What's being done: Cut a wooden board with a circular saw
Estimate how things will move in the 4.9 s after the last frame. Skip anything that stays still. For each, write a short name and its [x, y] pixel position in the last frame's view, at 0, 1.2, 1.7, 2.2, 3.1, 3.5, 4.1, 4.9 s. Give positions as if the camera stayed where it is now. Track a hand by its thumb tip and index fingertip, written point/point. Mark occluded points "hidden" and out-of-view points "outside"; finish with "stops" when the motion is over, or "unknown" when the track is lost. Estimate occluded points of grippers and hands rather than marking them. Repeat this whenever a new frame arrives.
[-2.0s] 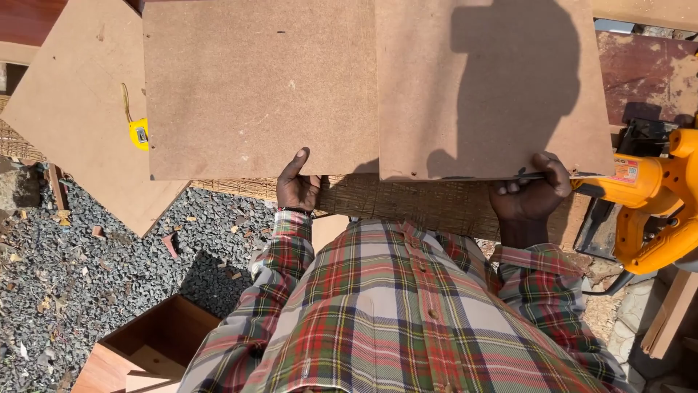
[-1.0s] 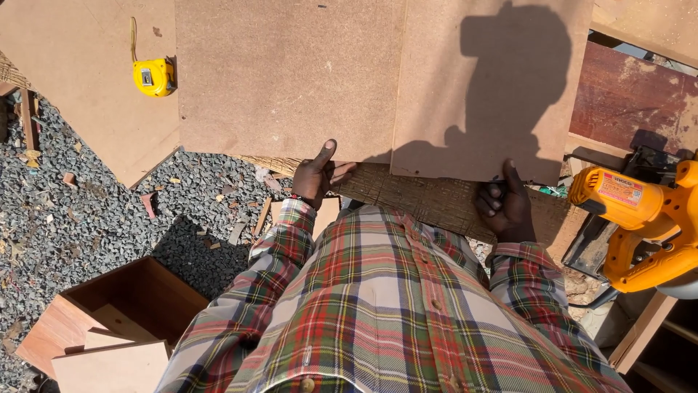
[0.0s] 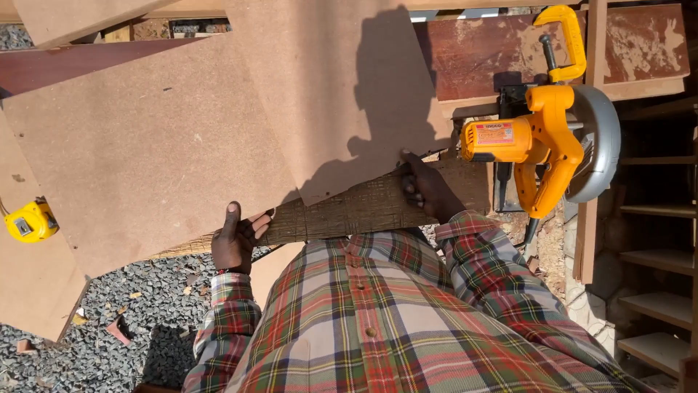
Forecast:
yellow C-clamp: [565, 44] [558, 43] [598, 17] [506, 82] [340, 201] [337, 184] [323, 187] [329, 186]
narrow fibreboard panel: [338, 82] [353, 68] [353, 68] [353, 68] [353, 68] [353, 68] [353, 68] [359, 103]
wide fibreboard sheet: [153, 153] [159, 152] [159, 152] [159, 152] [166, 165] [169, 167] [169, 167] [174, 169]
left hand: [234, 203]/[250, 212] [232, 300]/[237, 295] [256, 238]/[258, 238] [269, 192]/[294, 200] [309, 178]/[312, 173] [310, 178]/[317, 179] [300, 183]/[311, 179] [307, 179]/[312, 176]
right hand: [404, 148]/[395, 174] [588, 78]/[562, 54] outside/[687, 1] unknown

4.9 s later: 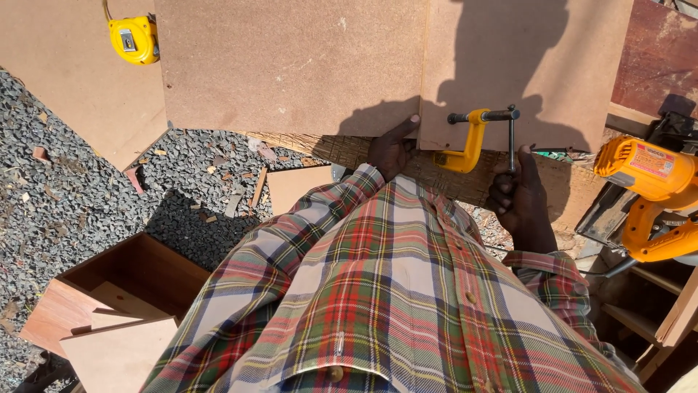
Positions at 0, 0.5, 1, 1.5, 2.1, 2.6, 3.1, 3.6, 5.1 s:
narrow fibreboard panel: [521, 57] [521, 61] [530, 45] [533, 29] [535, 28] [533, 30] [535, 34] [535, 36] [536, 39]
wide fibreboard sheet: [292, 42] [293, 40] [296, 32] [299, 25] [298, 25] [297, 28] [301, 29] stops
right hand: [528, 145]/[506, 171] [523, 120]/[505, 159] [523, 121]/[503, 163] [523, 123]/[505, 163] [523, 125]/[506, 163] [519, 126]/[505, 156] [519, 127]/[508, 155] [523, 126]/[512, 159] [517, 127]/[513, 163]

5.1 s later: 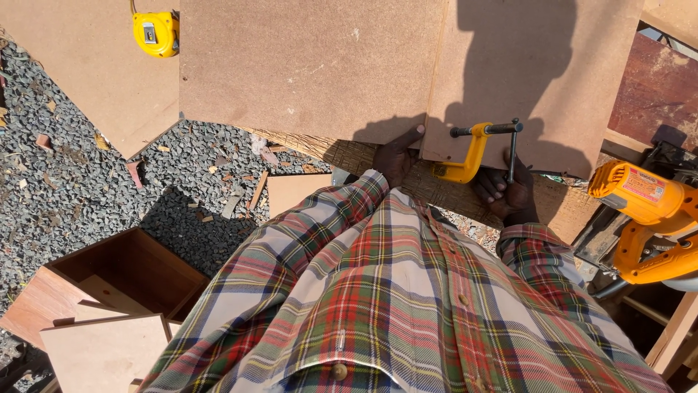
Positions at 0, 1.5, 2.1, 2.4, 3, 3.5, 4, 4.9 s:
narrow fibreboard panel: [531, 68] [535, 53] [534, 51] [533, 51] [532, 52] [535, 52] [534, 54] [529, 62]
right hand: [510, 147]/[505, 182] [507, 148]/[504, 180] [506, 149]/[501, 181] [506, 149]/[499, 182] [506, 149]/[503, 181] [507, 149]/[503, 180] [509, 147]/[502, 179] [525, 152]/[483, 180]

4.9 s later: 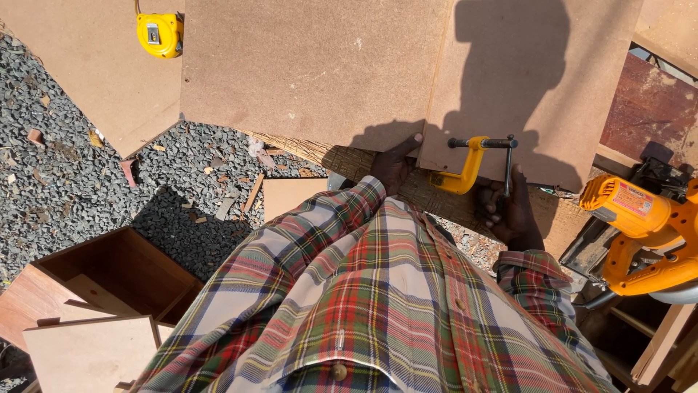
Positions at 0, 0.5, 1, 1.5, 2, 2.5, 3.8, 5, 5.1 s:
yellow C-clamp: [470, 164] [470, 164] [469, 162] [467, 162] [466, 163] [462, 163] [459, 165] [453, 165] [452, 165]
left hand: [423, 134]/[421, 128] [418, 138]/[420, 132] [419, 137]/[422, 129] [419, 137]/[422, 131] [419, 137]/[423, 130] [417, 137]/[422, 130] [418, 138]/[421, 130] [422, 156]/[426, 156] [423, 156]/[427, 157]
right hand: [521, 164]/[480, 191] [525, 160]/[530, 147] [498, 168]/[507, 139] [530, 117]/[535, 99] [505, 176]/[513, 192] [482, 180]/[511, 147] [483, 159]/[526, 167] [469, 130]/[468, 138] [470, 125]/[470, 136]

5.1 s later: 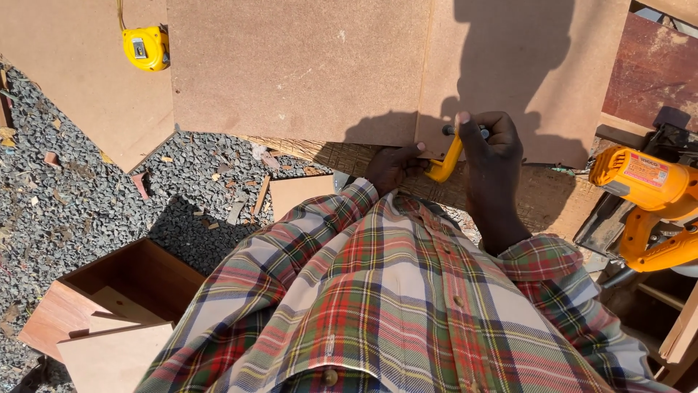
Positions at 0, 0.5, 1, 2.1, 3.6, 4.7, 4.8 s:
left hand: [424, 146]/[429, 146] [406, 132]/[418, 146] [416, 131]/[400, 149] [413, 148]/[407, 173] [424, 145]/[415, 137] stops
right hand: [464, 110]/[465, 122] [478, 99]/[465, 113] [557, 140]/[554, 147] [473, 163]/[489, 134] [467, 134]/[502, 132] [430, 165]/[439, 164] [430, 166]/[432, 168]

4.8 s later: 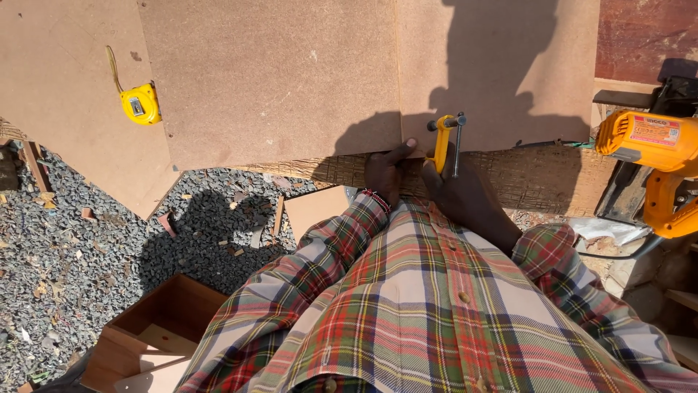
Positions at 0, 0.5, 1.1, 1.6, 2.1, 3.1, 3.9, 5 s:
yellow C-clamp: [442, 141] [443, 145] [440, 145] [436, 149] stops
left hand: [418, 143]/[411, 139] [429, 138]/[416, 134] [428, 138]/[414, 130] [426, 139]/[413, 134] [411, 139]/[411, 144] [411, 142]/[409, 139] [395, 140]/[406, 136] outside
right hand: [425, 163]/[429, 164] [429, 168]/[433, 152] [429, 169]/[428, 157] [427, 177]/[433, 160] [463, 154]/[440, 114] [459, 135]/[442, 89] [438, 148]/[475, 139] [426, 130]/[450, 140]

